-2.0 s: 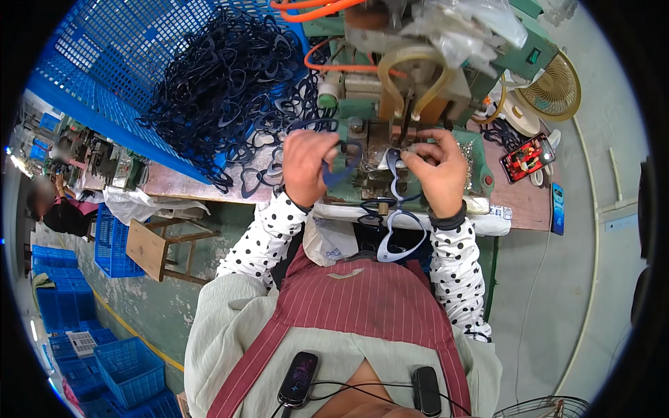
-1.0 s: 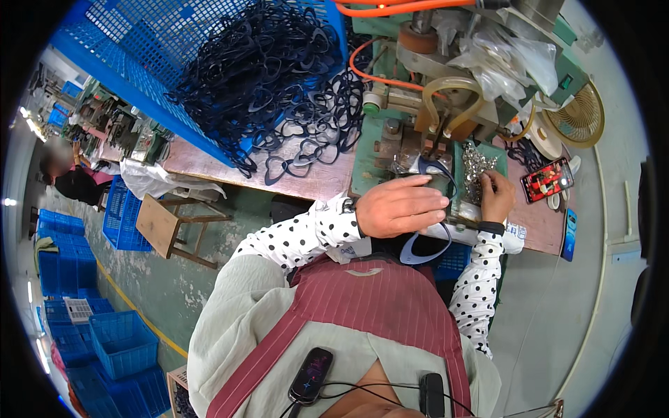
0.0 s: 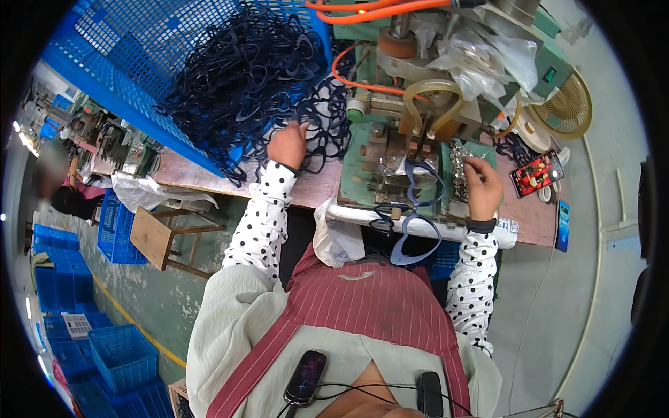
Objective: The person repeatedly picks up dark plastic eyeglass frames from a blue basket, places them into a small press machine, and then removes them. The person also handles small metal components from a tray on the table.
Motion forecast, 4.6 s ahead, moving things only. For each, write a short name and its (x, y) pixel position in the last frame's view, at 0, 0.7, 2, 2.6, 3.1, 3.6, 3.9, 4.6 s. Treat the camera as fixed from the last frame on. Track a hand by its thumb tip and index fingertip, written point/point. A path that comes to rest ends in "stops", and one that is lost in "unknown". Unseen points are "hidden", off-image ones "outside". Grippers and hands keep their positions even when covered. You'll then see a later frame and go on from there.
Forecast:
navy heart-shaped eyeglass frame: (300, 121) (372, 177) (418, 211) (418, 211) (418, 211) hidden hidden hidden
navy heart-shaped eyeglass frame: hidden hidden hidden (319, 125) (409, 210) (417, 217) (415, 208) (416, 209)
left hand: (307, 124)/(295, 133) (377, 175)/(388, 158) (321, 134)/(324, 129) (325, 130)/(320, 126) (418, 221)/(435, 207) (417, 230)/(437, 226) (413, 217)/(434, 215) (274, 155)/(274, 147)
right hand: (466, 167)/(466, 160) (416, 157)/(434, 137) (478, 175)/(480, 174) (467, 170)/(469, 162) (426, 166)/(437, 148) (442, 154)/(461, 136) (477, 186)/(485, 177) (482, 176)/(482, 173)

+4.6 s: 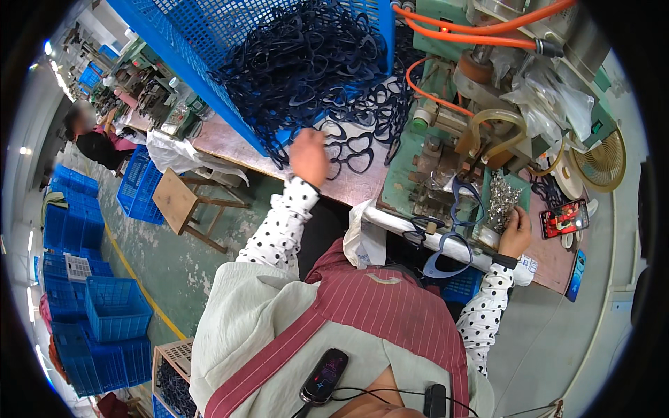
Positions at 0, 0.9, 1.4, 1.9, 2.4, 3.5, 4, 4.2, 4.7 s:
navy heart-shaped eyeglass frame: hidden (394, 173) (448, 249) (427, 188) (455, 228) (451, 228) (451, 228) (451, 228) hidden
navy heart-shaped eyeglass frame: (347, 163) (347, 163) (347, 163) (347, 163) (347, 163) (339, 180) (349, 166) (396, 156) (413, 108)
left hand: (322, 146)/(324, 138) (393, 160)/(401, 151) (446, 253)/(462, 251) (436, 184)/(458, 175) (450, 241)/(472, 237) (354, 179)/(337, 175) (356, 164)/(345, 166) (401, 154)/(406, 147) (421, 116)/(426, 112)
right hand: (515, 210)/(516, 207) (484, 196)/(487, 186) (462, 176)/(483, 164) (464, 177)/(491, 162) (501, 218)/(512, 214) (512, 210)/(516, 206) (511, 196)/(515, 186) (476, 188)/(483, 174) (460, 174)/(483, 168)

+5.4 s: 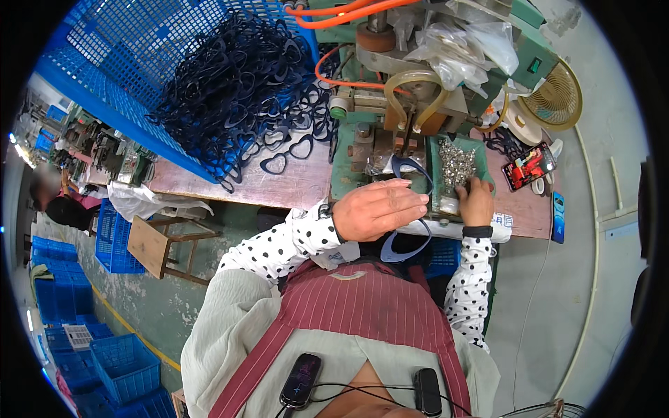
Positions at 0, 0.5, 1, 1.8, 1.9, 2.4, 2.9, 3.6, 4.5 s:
navy heart-shaped eyeglass frame: hidden hidden (306, 174) (395, 219) (399, 230) (407, 208) (403, 208) (403, 208) hidden
navy heart-shaped eyeglass frame: hidden hidden hidden (308, 155) (308, 155) (308, 155) (308, 155) (285, 131) (401, 226)
left hand: (405, 219)/(422, 209) (299, 148)/(279, 142) (295, 178)/(297, 170) (404, 231)/(421, 218) (402, 239)/(416, 229) (408, 222)/(427, 210) (376, 210)/(385, 198) (293, 126)/(288, 130) (403, 231)/(422, 224)
right hand: (464, 186)/(470, 182) (471, 173)/(474, 173) (470, 175)/(470, 171) (406, 155)/(424, 136) (404, 154)/(424, 133) (459, 175)/(469, 166) (466, 171)/(469, 170) (464, 164)/(466, 160) (404, 155)/(425, 133)

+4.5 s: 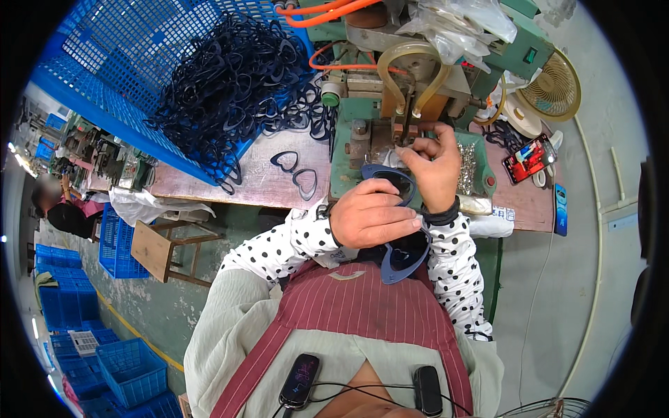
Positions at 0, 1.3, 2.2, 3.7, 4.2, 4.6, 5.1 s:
navy heart-shaped eyeglass frame: (397, 222) (405, 206) (405, 206) hidden hidden hidden hidden
navy heart-shaped eyeglass frame: (295, 172) (298, 170) (387, 202) (403, 205) stops
navy heart-shaped eyeglass frame: hidden hidden hidden hidden hidden (291, 122) (348, 177)
left hand: (400, 227)/(419, 219) (290, 159)/(280, 167) (397, 203)/(415, 191) (307, 128)/(306, 124) (310, 108)/(301, 110) (292, 132)/(288, 131) (343, 165)/(349, 151)
right hand: (400, 150)/(419, 128) (467, 162)/(469, 161) (410, 162)/(414, 142) (466, 166)/(467, 167) (461, 169)/(465, 167) (450, 162)/(450, 153) (400, 151)/(419, 132)

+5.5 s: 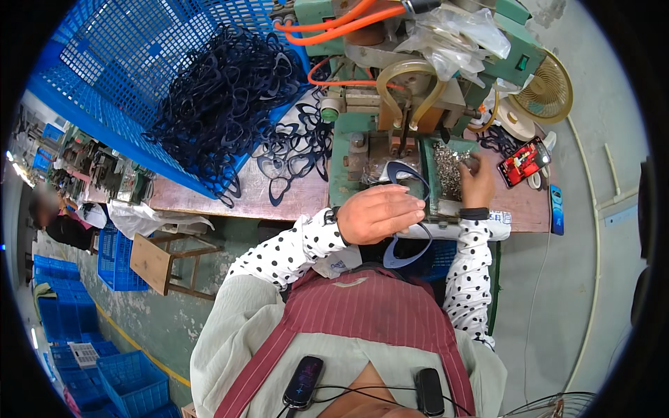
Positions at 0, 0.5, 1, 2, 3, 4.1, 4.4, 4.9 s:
navy heart-shaped eyeglass frame: hidden hidden hidden (292, 161) (347, 161) (403, 213) stops
left hand: (405, 229)/(420, 214) (398, 228)/(413, 215) (294, 159)/(298, 152) (277, 128)/(290, 133) (339, 136)/(343, 122) (403, 230)/(419, 212) (288, 187)/(290, 175) (277, 167)/(277, 163)
right hand: (460, 166)/(470, 154) (458, 175)/(461, 174) (463, 174)/(465, 172) (415, 166)/(417, 154) (399, 161)/(421, 138) (454, 172)/(460, 172) (462, 174)/(464, 169) (454, 173)/(458, 169)

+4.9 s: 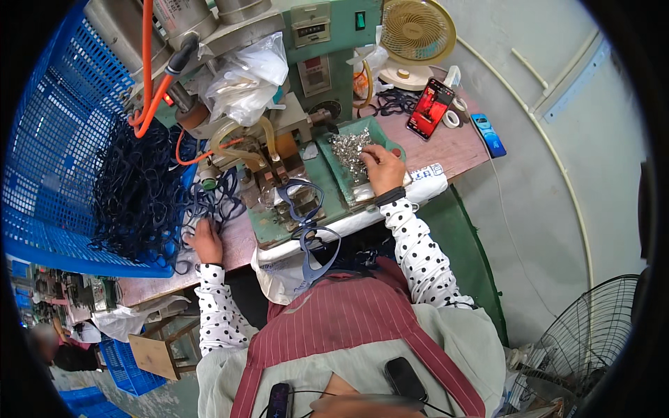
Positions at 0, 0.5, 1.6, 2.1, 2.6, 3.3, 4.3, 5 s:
navy heart-shaped eyeglass frame: (203, 217) (294, 224) (312, 223) (309, 226) (309, 226) (309, 226) hidden hidden
navy heart-shaped eyeglass frame: hidden hidden hidden hidden hidden (143, 184) (313, 225) (319, 221)
left hand: (209, 225)/(207, 221) (293, 224)/(298, 209) (322, 230)/(329, 216) (230, 203)/(231, 189) (177, 179)/(173, 183) (147, 197)/(146, 198) (316, 234)/(327, 217) (308, 239)/(314, 222)
right hand: (363, 155)/(365, 150) (312, 176)/(308, 167) (372, 163)/(376, 151) (370, 153)/(373, 150) (369, 152)/(368, 148) (304, 178)/(306, 157) (335, 150)/(344, 130) (367, 154)/(370, 150)

